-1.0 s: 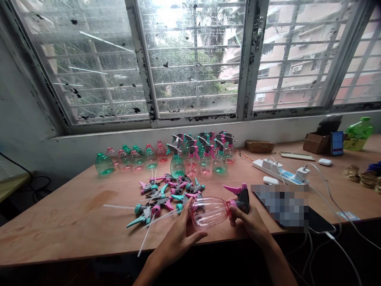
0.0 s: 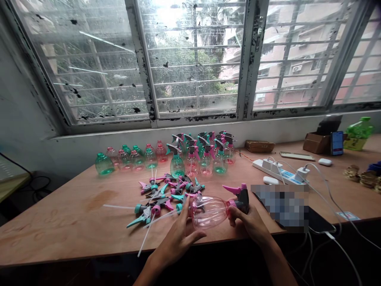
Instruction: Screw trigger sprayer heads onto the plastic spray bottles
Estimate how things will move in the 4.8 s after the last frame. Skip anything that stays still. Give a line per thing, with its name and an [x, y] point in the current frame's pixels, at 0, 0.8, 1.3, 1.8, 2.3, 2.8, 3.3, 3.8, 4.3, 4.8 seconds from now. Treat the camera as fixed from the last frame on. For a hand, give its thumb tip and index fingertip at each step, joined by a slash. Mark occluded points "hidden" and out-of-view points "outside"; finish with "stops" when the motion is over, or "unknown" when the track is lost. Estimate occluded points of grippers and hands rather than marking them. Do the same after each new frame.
right hand: [228, 206]/[230, 215] [229, 205]/[229, 208] [229, 205]/[229, 212] [230, 205]/[229, 209] [229, 205]/[228, 208] [229, 205]/[228, 206] [228, 206]/[228, 210] [229, 205]/[230, 213] stops

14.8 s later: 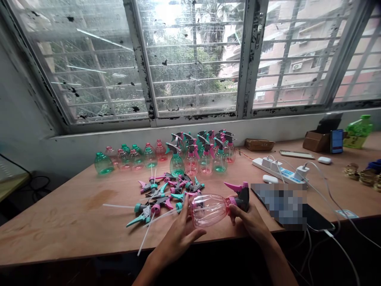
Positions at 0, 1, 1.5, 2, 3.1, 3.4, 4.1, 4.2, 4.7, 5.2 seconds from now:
right hand: [229, 204]/[228, 203] [229, 203]/[228, 200] [229, 203]/[229, 209] [229, 203]/[228, 206] [230, 203]/[229, 203] [230, 202]/[229, 202] [230, 202]/[232, 211] stops

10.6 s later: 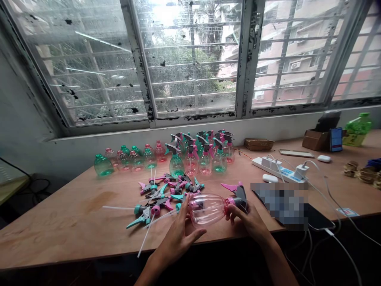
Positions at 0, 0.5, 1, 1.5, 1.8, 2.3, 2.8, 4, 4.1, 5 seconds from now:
clear pink plastic bottle: [208, 209] [208, 209] [207, 209] [208, 210] [207, 210] [208, 210] [206, 209] [214, 206] [221, 203] [215, 203]
pink and grey trigger sprayer head: [239, 196] [239, 197] [238, 196] [239, 198] [238, 197] [238, 198] [237, 197] [246, 194] [254, 190] [246, 193]
left hand: [203, 229]/[187, 193] [201, 225]/[188, 193] [202, 227]/[188, 193] [203, 232]/[188, 194] [205, 234]/[187, 194] [204, 232]/[188, 194] [204, 229]/[187, 193] [211, 226]/[195, 190] [219, 222]/[202, 187] [213, 221]/[196, 188]
right hand: [227, 205]/[226, 211] [227, 205]/[226, 211] [227, 205]/[226, 211] [227, 207]/[227, 215] [227, 206]/[226, 213] [227, 206]/[226, 213] [228, 206]/[226, 210] [235, 201]/[233, 202] [242, 198]/[240, 199] [234, 198]/[235, 205]

